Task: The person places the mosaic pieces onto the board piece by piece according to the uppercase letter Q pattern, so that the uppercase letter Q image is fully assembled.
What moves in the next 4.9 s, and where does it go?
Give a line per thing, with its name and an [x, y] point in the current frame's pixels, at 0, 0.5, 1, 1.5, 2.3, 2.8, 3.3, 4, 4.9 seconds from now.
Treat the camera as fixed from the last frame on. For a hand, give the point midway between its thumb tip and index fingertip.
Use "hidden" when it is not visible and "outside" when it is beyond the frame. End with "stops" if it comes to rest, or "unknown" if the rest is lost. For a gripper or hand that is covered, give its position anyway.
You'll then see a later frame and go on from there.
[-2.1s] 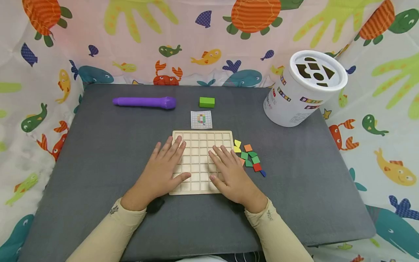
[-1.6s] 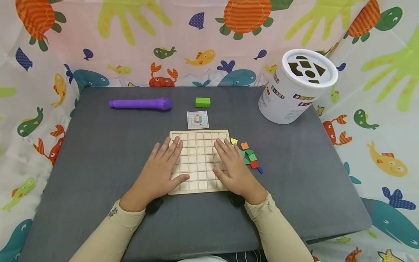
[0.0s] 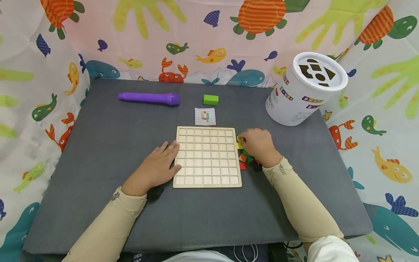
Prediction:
yellow quarter-circle tile: [239, 139] [240, 137] [229, 135] [205, 138] [199, 135] [197, 134] [198, 140] stops
right hand: [240, 141] [240, 140] [228, 137] [206, 139] [199, 135] [200, 135] [199, 140] [216, 145] [255, 148]

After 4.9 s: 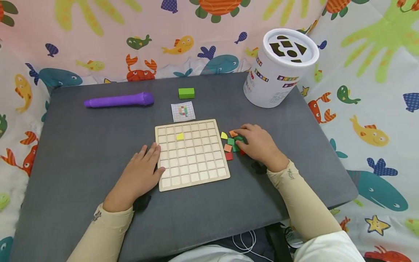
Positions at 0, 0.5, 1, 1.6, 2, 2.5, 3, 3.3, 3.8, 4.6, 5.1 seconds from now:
red square tile: hidden hidden [243, 151] [248, 152] [254, 153] [227, 146] [192, 136] [187, 135] stops
right hand: [236, 138] [224, 136] [240, 139] [248, 151] [255, 154] [229, 147] [195, 139] [189, 137] [187, 136] [219, 139] [236, 140]

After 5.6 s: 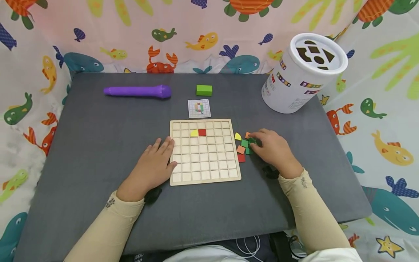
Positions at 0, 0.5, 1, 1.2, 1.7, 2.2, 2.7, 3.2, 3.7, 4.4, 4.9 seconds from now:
yellow quarter-circle tile: [238, 136] [239, 134] [209, 133] stops
orange square tile: [248, 135] [248, 135] [248, 135] [248, 135] [248, 135] [248, 135] [250, 134] [234, 131] [195, 142] stops
right hand: [249, 141] [236, 135] [210, 136] [209, 136] [241, 134] [256, 140] [250, 134] [233, 134] [197, 144] [229, 140] [241, 152]

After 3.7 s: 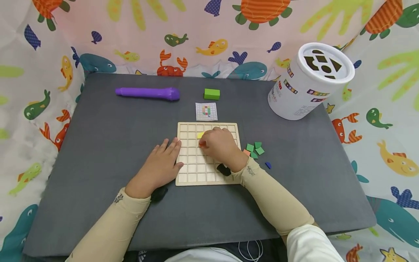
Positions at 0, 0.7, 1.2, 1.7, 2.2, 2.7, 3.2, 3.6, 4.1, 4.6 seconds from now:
orange square tile: [246, 152] [246, 152] [246, 152] [245, 152] [245, 152] [238, 147] [202, 153] stops
right hand: [204, 146] [236, 143] [247, 155] [247, 153] [245, 152] [238, 150] [204, 153] [203, 152] [206, 153] [240, 147]

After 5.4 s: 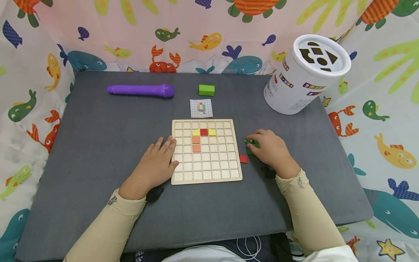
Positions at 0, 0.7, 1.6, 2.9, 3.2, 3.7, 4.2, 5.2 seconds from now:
green square tile: [248, 142] [248, 140] [220, 141] [212, 139] stops
green square tile: hidden hidden hidden hidden hidden [255, 146] [256, 145] [213, 147]
right hand: [249, 143] [246, 141] [219, 144] [247, 141] [251, 150] [257, 146] [255, 146] [217, 147]

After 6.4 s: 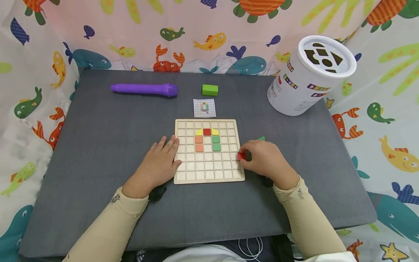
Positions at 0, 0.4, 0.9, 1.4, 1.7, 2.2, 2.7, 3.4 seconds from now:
red square tile: [242, 156] [212, 156] [208, 156] stops
green quarter-circle tile: [253, 152] [253, 152] [253, 152] [253, 152] [250, 153] [247, 156] [221, 157] [217, 155]
right hand: [241, 158] [213, 158] [211, 157] [249, 148] [250, 152] [247, 157] [222, 159] [244, 141]

